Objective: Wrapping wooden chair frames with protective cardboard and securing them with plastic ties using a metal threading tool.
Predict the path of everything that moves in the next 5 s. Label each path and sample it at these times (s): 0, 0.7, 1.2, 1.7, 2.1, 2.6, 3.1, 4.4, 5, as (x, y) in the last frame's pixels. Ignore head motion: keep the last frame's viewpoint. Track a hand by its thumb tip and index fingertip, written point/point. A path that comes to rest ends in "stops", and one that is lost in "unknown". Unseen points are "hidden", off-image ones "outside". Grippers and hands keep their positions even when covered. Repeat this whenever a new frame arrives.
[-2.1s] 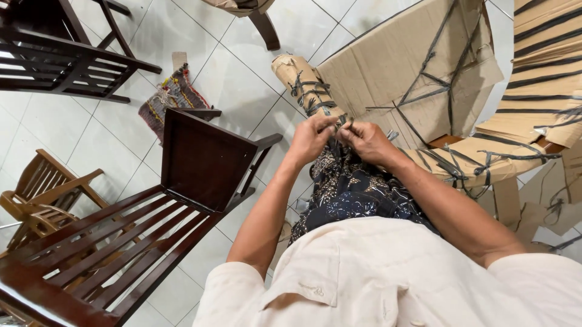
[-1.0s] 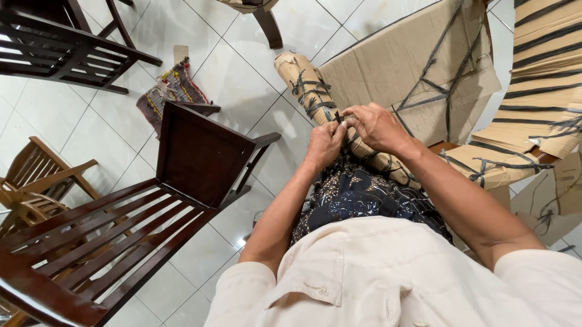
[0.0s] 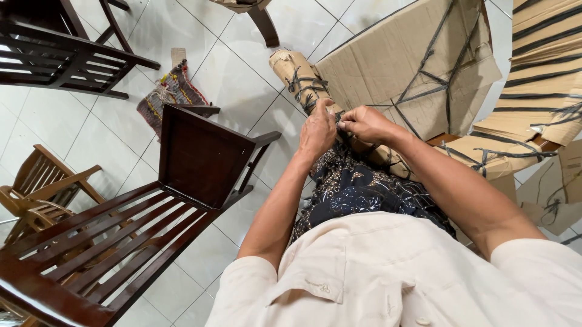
left hand: (331, 115)/(331, 105) (343, 134)/(335, 135) (333, 134)/(337, 142) (323, 128)/(326, 131) (325, 128)/(324, 137) (326, 139)/(326, 137) (332, 134)/(332, 141) (343, 119)/(344, 120) (341, 114)/(341, 121)
right hand: (342, 132)/(337, 133) (344, 125)/(342, 131) (341, 132)/(340, 137) (351, 123)/(353, 123) (362, 119)/(364, 123) (362, 112)/(365, 116) (364, 119)/(366, 124) (348, 120)/(346, 124) (344, 121)/(343, 124)

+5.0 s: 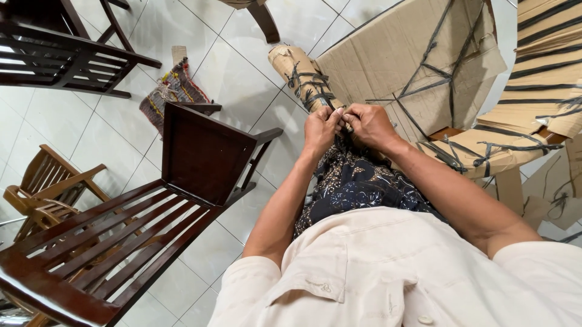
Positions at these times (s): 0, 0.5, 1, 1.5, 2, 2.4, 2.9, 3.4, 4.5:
black plastic tie: (341, 114) (332, 110) (330, 109) (337, 115) (336, 116) (338, 122) (337, 126) (342, 116) (342, 116)
left hand: (340, 109)/(341, 117) (334, 110)/(332, 106) (335, 118)/(320, 96) (332, 124)/(329, 92) (333, 124)/(332, 102) (342, 127)/(336, 123) (327, 134)/(324, 137) (296, 195)/(294, 197) (313, 221)/(312, 232)
right hand: (344, 117)/(343, 120) (339, 119)/(336, 120) (338, 119)/(337, 115) (340, 118)/(340, 117) (340, 119)/(342, 121) (340, 120)/(339, 125) (347, 111)/(353, 115) (433, 130)/(435, 124) (443, 138)/(439, 136)

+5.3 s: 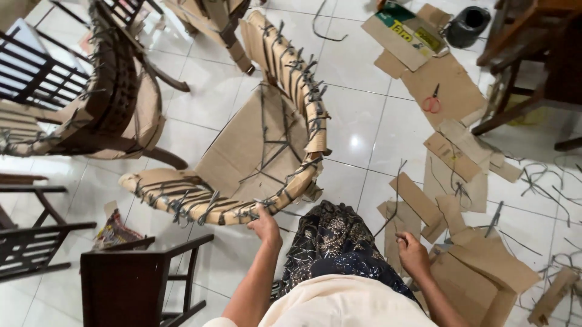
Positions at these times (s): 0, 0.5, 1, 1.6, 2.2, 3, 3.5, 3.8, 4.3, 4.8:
long black plastic tie: (317, 25) (317, 25) (317, 25) (317, 25) (317, 25) (317, 25) (315, 32) (316, 33) outside outside
left hand: (258, 205)/(256, 221) (257, 213)/(245, 237) (245, 227)/(264, 256) (344, 44)/(333, 48) outside (335, 8)/(325, 20) (321, 32)/(315, 42) (320, 35)/(313, 44) outside outside
right hand: (399, 239)/(394, 235) (394, 197)/(394, 196) (415, 102)/(411, 106) (409, 68)/(394, 68) (402, 30)/(399, 34) (348, 19)/(349, 25) (341, 42)/(339, 38) (334, 42)/(337, 45) outside outside

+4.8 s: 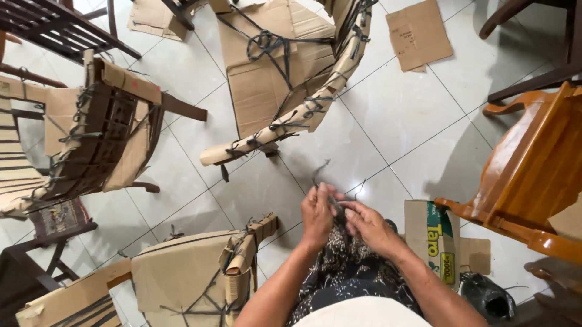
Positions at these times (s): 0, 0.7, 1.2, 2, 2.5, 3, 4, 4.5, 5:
long black plastic tie: (333, 202) (365, 142) (319, 101) (314, 79) (333, 76) (328, 61) (329, 73) (329, 85) (340, 48)
left hand: (323, 183)/(337, 191) (269, 82)/(275, 90) (298, 95)/(300, 103) (298, 58)/(305, 65) (324, 62)/(326, 70) (331, 64)/(334, 69) (332, 90)/(334, 90) (284, 59)/(287, 59) (307, 14)/(310, 17)
right hand: (351, 212)/(341, 205) (398, 146)/(391, 148) (346, 117)/(344, 121) (351, 129)/(353, 138) (354, 107)/(356, 113) (336, 67)/(337, 71) (332, 76)/(328, 77) (378, 87)/(379, 86) (393, 54)/(391, 54)

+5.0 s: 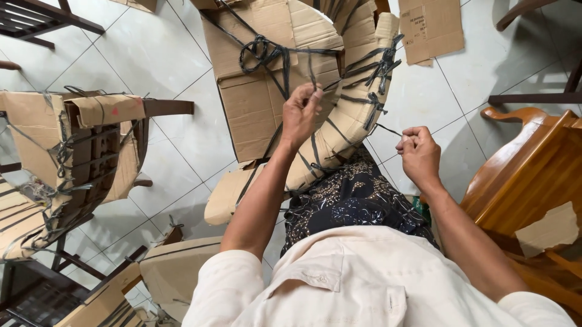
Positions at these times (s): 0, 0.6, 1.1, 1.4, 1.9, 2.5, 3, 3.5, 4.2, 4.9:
long black plastic tie: (353, 138) (367, 121) (367, 114) (360, 117) (354, 122) (367, 123) (370, 123) (365, 119) (364, 123) (365, 125)
left hand: (319, 90)/(322, 90) (364, 131)/(370, 130) (364, 115)/(359, 128) (360, 105)/(357, 118) (351, 110)/(352, 120) (365, 131)/(371, 117) (368, 127)/(364, 112) (360, 111)/(360, 113) (359, 107)/(357, 103) (333, 116)/(328, 111)
right hand: (407, 137)/(404, 135) (371, 126)/(366, 116) (371, 117)/(365, 111) (365, 125)/(362, 114) (364, 124)/(362, 124) (368, 121)/(366, 126) (372, 120)/(368, 125) (370, 127)/(364, 116) (371, 122)/(366, 129) (398, 124)/(396, 119)

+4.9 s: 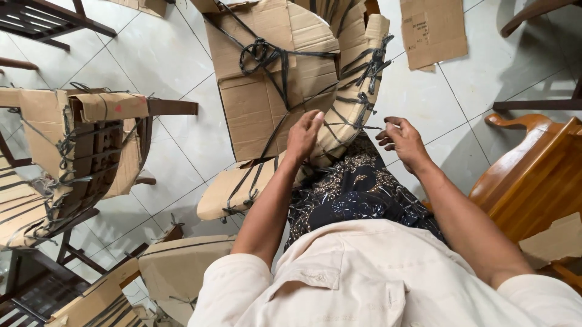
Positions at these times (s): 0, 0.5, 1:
left hand: (323, 115)/(319, 111) (276, 155)/(276, 155) outside/(206, 324)
right hand: (389, 125)/(387, 120) (399, 202)/(401, 198) (382, 185)/(385, 182)

